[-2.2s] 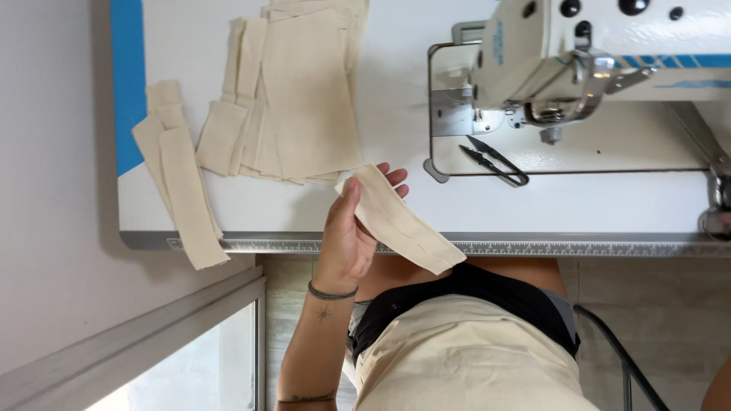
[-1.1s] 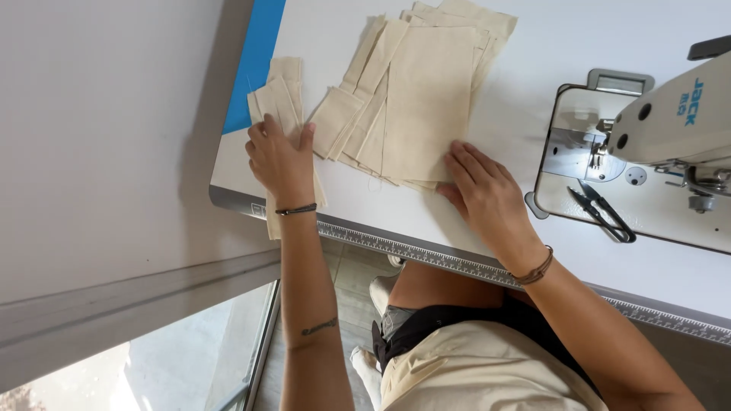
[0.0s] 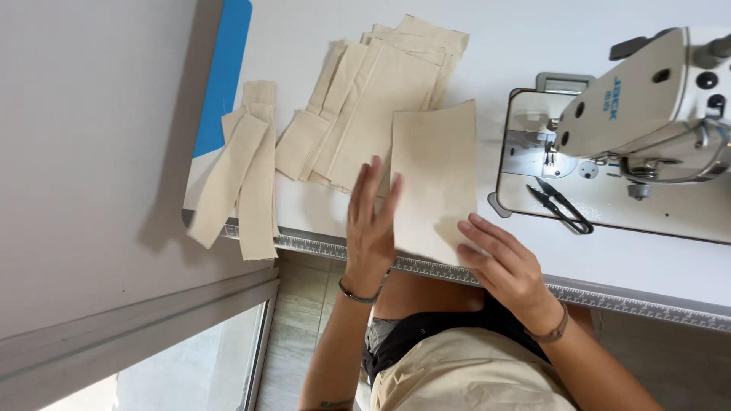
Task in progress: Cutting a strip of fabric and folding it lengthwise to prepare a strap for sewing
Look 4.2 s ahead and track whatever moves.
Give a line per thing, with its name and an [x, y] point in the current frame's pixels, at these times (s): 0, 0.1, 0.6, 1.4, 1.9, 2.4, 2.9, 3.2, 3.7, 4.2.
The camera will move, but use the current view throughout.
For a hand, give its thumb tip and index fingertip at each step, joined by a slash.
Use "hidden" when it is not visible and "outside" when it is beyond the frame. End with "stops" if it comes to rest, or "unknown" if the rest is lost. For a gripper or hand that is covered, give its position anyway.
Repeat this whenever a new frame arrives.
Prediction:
rectangular cream fabric piece: [434, 183] [443, 199] [482, 222] [532, 234] [547, 233] [537, 222] [544, 223] [516, 208] [563, 277] [546, 372]
left hand: [397, 207]/[399, 174] [425, 221]/[440, 211] [471, 272]/[436, 212] [514, 267]/[526, 254] [425, 276]/[370, 243] [495, 282]/[527, 243] [523, 297]/[521, 243] [515, 298]/[500, 230] [509, 308]/[516, 296] [553, 347]/[549, 343]
right hand: [459, 249]/[456, 245] [472, 264]/[470, 261] [536, 282]/[532, 275] [599, 273]/[633, 231] [552, 291]/[587, 235] [553, 289]/[578, 237] [537, 293]/[532, 292] [562, 302]/[554, 291] [725, 362]/outside [633, 338]/[525, 247]

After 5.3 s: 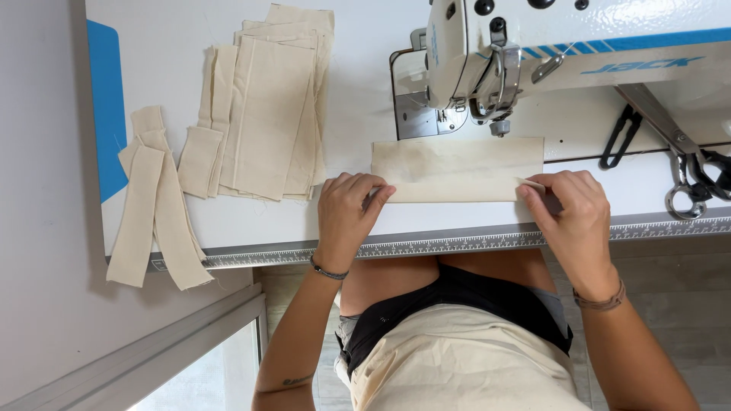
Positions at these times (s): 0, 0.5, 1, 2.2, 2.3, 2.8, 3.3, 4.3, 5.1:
rectangular cream fabric piece: [457, 170] [456, 183] [457, 191] [455, 200] [456, 201] [451, 206] [451, 207] [446, 208] [456, 209]
left hand: [393, 188]/[384, 193] [399, 196]/[379, 200] [396, 197]/[372, 201] [400, 215]/[399, 191] [397, 214]/[400, 198] [397, 215]/[406, 190] [391, 210]/[405, 201] [391, 218]/[397, 205] [395, 224]/[401, 212]
right hand: [522, 187]/[533, 186] [524, 201]/[539, 204] [525, 208]/[542, 217] [511, 208]/[513, 164] [512, 208]/[509, 178] [512, 201]/[510, 198] [517, 197]/[508, 191] [522, 194]/[511, 188] [522, 209]/[512, 192]

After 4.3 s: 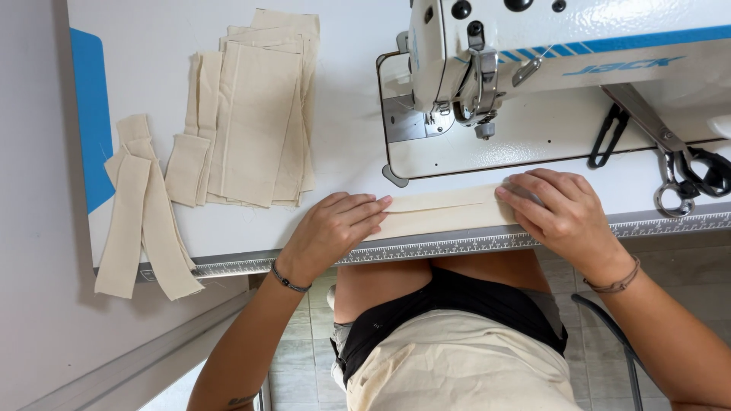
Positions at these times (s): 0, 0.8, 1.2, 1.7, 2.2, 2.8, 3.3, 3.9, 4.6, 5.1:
rectangular cream fabric piece: [436, 212] [446, 213] [451, 210] [448, 208] [444, 206] [443, 203] [441, 206] [433, 210] stops
left hand: [382, 223]/[387, 210] [386, 229]/[392, 217] [404, 211]/[398, 218] [400, 217]/[408, 207] [407, 220]/[414, 212] [402, 223]/[395, 212] [402, 214]/[397, 207] [406, 217]/[412, 206] [399, 219]/[402, 200] [391, 215]/[384, 193]
right hand: [512, 196]/[501, 191] [512, 212]/[502, 194] [519, 211]/[503, 183] [509, 201]/[501, 195] [510, 195]/[504, 187] [505, 192]/[497, 193] [500, 192]/[498, 193] [455, 204]/[447, 199] [478, 208]/[467, 197] [478, 208]/[467, 200]

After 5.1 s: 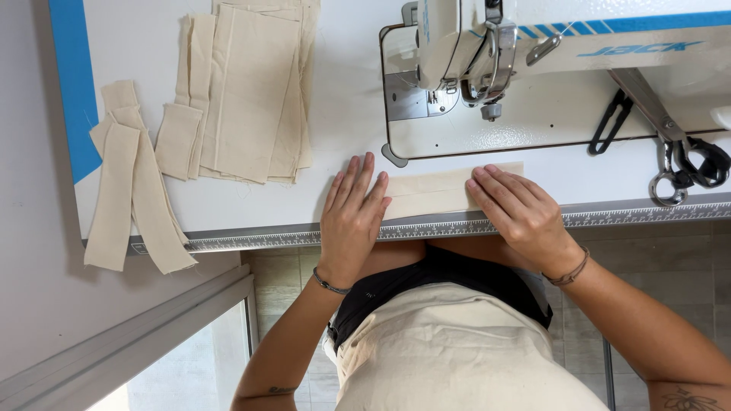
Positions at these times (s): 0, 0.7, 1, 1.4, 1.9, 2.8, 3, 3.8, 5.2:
rectangular cream fabric piece: [436, 193] [439, 192] [445, 188] [471, 176] [473, 175] [484, 176] [477, 179] stops
left hand: [391, 195]/[385, 173] [455, 233]/[428, 178] [473, 248]/[440, 173] [489, 237]/[454, 162] [489, 236]/[453, 166] [451, 207]/[437, 171] [431, 187]/[429, 176] [423, 180]/[419, 181] [431, 195]/[439, 184]
right hand: [479, 192]/[469, 183] [484, 193]/[452, 177] [473, 199]/[453, 169] [477, 212]/[501, 161] [478, 202]/[508, 154] [522, 185]/[540, 145] [516, 188]/[516, 171] [511, 189]/[525, 181] [517, 189]/[511, 178]

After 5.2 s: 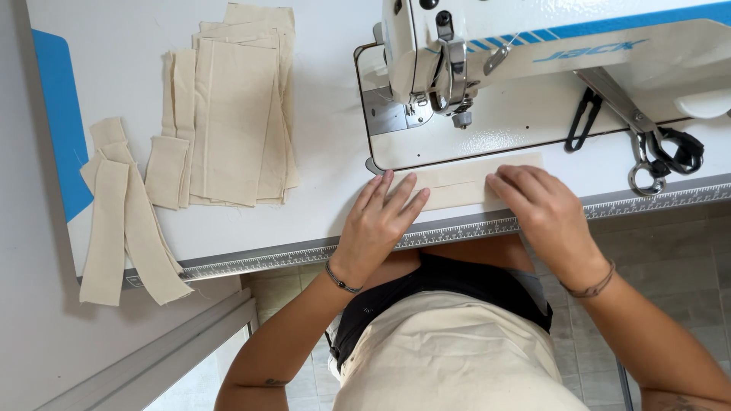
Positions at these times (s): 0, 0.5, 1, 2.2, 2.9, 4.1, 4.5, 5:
rectangular cream fabric piece: [457, 184] [463, 185] [460, 188] [463, 184] [441, 194] [428, 209] [427, 209] [420, 209]
left hand: [416, 203]/[422, 192] [398, 220]/[420, 201] [408, 269]/[418, 214] [404, 214]/[411, 206] [408, 246]/[407, 225] [416, 207]/[416, 172] [421, 200]/[416, 171] [415, 186]/[412, 153]
right hand: [498, 191]/[492, 180] [510, 215]/[513, 185] [489, 221]/[517, 182] [392, 273]/[408, 197] [452, 212]/[480, 137] [435, 181]/[424, 151] [425, 183]/[422, 145] [413, 182]/[410, 141]

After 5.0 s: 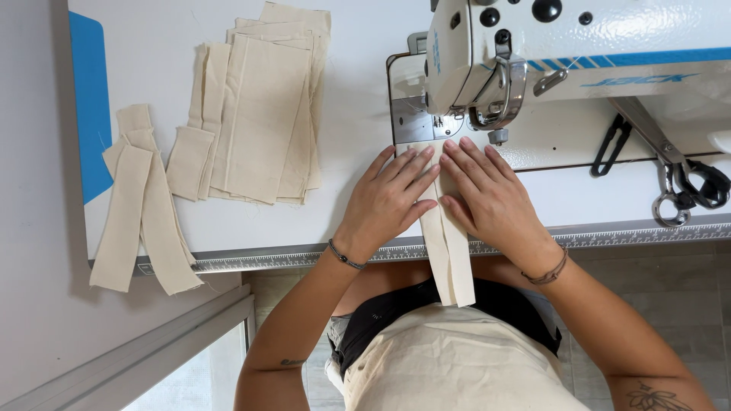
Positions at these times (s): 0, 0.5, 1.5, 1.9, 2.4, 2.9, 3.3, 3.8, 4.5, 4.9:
rectangular cream fabric piece: [443, 223] [436, 223] [436, 220] [430, 212] [431, 203] [430, 202] [430, 197] [430, 196] [429, 208] [433, 204]
left hand: [440, 199]/[439, 166] [438, 128]/[421, 110] [399, 103]/[397, 99] [435, 172]/[436, 140] [434, 163]/[440, 129] [432, 162]/[438, 128] [423, 223]/[433, 209] [431, 275]/[431, 243] [462, 178]/[448, 139] [463, 177]/[452, 134]
right hand: [439, 195]/[440, 154] [432, 194]/[435, 153] [433, 192]/[436, 150] [428, 182]/[438, 146] [427, 182]/[438, 138] [427, 182]/[438, 138] [447, 227]/[437, 206] [452, 266]/[447, 267] [451, 273]/[451, 274] [452, 276]/[453, 272]

